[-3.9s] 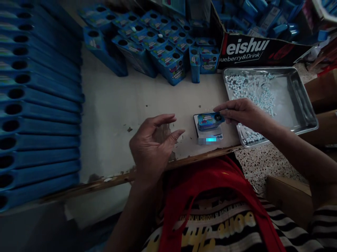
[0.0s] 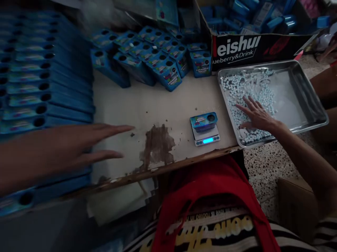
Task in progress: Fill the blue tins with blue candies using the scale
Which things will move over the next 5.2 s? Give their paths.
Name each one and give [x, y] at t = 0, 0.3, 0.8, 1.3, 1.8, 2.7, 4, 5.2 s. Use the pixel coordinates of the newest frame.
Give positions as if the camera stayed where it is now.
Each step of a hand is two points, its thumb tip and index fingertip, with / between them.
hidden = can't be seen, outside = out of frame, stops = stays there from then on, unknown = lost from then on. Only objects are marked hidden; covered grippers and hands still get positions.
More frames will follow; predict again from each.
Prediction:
blue candy tin: [204, 122] [204, 122] [202, 121] [240, 98] [232, 99] [206, 107] [201, 118] [201, 114]
left hand: [128, 149]/[126, 128] [163, 151]/[162, 133] [207, 132]/[196, 117] [237, 97]/[245, 99] [231, 98]/[238, 99] [209, 112]/[198, 103] [186, 133]/[168, 118] [203, 120]/[190, 110]
right hand: [237, 124]/[235, 105] [239, 108]/[242, 110] [255, 97]/[256, 108] [248, 94]/[241, 97] [242, 101]/[240, 100] [239, 103]/[239, 99] [252, 114]/[252, 112] [241, 108]/[240, 105]

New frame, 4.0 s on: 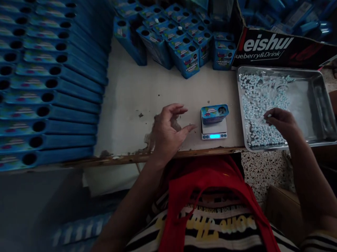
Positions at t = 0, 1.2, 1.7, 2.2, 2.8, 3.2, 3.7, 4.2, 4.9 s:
blue candy tin: [214, 113] [215, 109] [214, 117] [214, 117] [214, 117] [214, 116] [258, 107] [229, 102] [218, 119]
left hand: [196, 125]/[182, 107] [216, 116]/[204, 103] [191, 122]/[176, 105] [179, 119]/[172, 112] [194, 125]/[183, 109] [206, 125]/[195, 111] [250, 100]/[257, 105] [225, 111]/[213, 99] [162, 129]/[149, 114]
right hand: [264, 119]/[265, 117] [256, 111]/[255, 108] [257, 133]/[258, 120] [261, 123]/[262, 122] [263, 117]/[266, 116] [259, 105]/[259, 99] [256, 102]/[252, 102] [248, 110]/[251, 105] [222, 110]/[228, 114]

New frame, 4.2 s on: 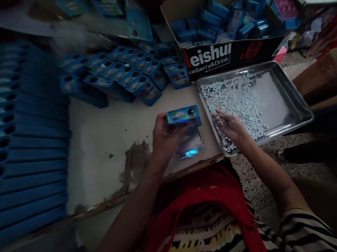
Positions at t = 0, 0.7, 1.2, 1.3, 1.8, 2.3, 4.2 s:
blue candy tin: [184, 118] [179, 137] [179, 137] [179, 137] [179, 137] [179, 137] [8, 208]
blue candy tin: [147, 91] [147, 91] [147, 91] [147, 91] [147, 91] [147, 91] [189, 118]
left hand: [189, 126]/[175, 117] [128, 165]/[110, 154] [140, 164]/[117, 152] [141, 163]/[123, 152] [153, 158]/[142, 148] [160, 159]/[152, 150] [9, 209]/[22, 185]
right hand: [217, 116]/[218, 110] [179, 128]/[188, 130] [177, 130]/[182, 129] [182, 113]/[187, 115] [211, 112]/[214, 111] [179, 127]/[180, 129] [206, 119]/[203, 118]

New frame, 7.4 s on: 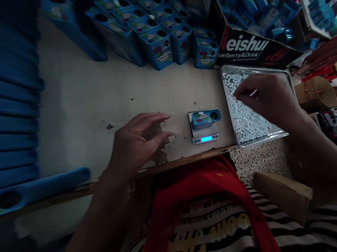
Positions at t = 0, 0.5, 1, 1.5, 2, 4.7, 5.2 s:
blue candy tin: [205, 118] [205, 118] [209, 118] [211, 119] [55, 118] hidden hidden
bunch of upright blue tins: [140, 28] [140, 28] [140, 28] [140, 28] [140, 28] [153, 43] [167, 68]
left hand: [176, 126]/[173, 117] [201, 112]/[201, 107] [206, 111]/[207, 110] [206, 116]/[196, 101] [73, 121]/[73, 100] outside/[152, 12] [144, 32]/[143, 30]
right hand: [242, 98]/[235, 101] [245, 132]/[240, 113] [244, 124]/[243, 123] [250, 111]/[251, 110] [216, 91]/[220, 101] [188, 15]/[193, 6] [175, 7]/[185, 22]

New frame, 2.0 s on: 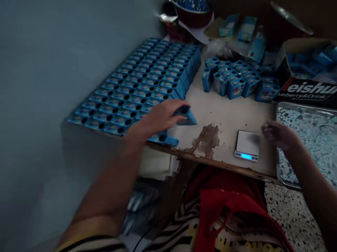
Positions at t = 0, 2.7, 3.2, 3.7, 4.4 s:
blue candy tin: [185, 114] hidden hidden hidden [171, 129]
bunch of upright blue tins: [234, 78] [231, 87] [234, 100] [242, 98] [242, 98]
left hand: [188, 117]/[192, 109] [237, 66]/[237, 72] [231, 82]/[229, 80] unknown
right hand: [265, 119]/[267, 128] [258, 71]/[263, 67] [251, 68]/[255, 75] [289, 114]/[288, 117] [292, 137]/[298, 141]

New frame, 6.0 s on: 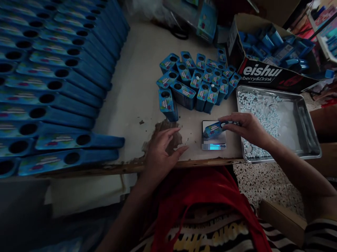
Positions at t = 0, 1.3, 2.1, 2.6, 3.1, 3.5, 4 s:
blue candy tin: [214, 130] [214, 130] [214, 130] [214, 130] [217, 128] [215, 125] [132, 92]
left hand: [186, 144]/[179, 129] [188, 147]/[182, 130] [185, 140]/[181, 121] [208, 136]/[203, 119] [213, 131]/[215, 113] [215, 132]/[212, 112] [141, 98]/[131, 76]
right hand: [221, 128]/[216, 125] [233, 123]/[226, 120] [264, 100]/[264, 95] unknown

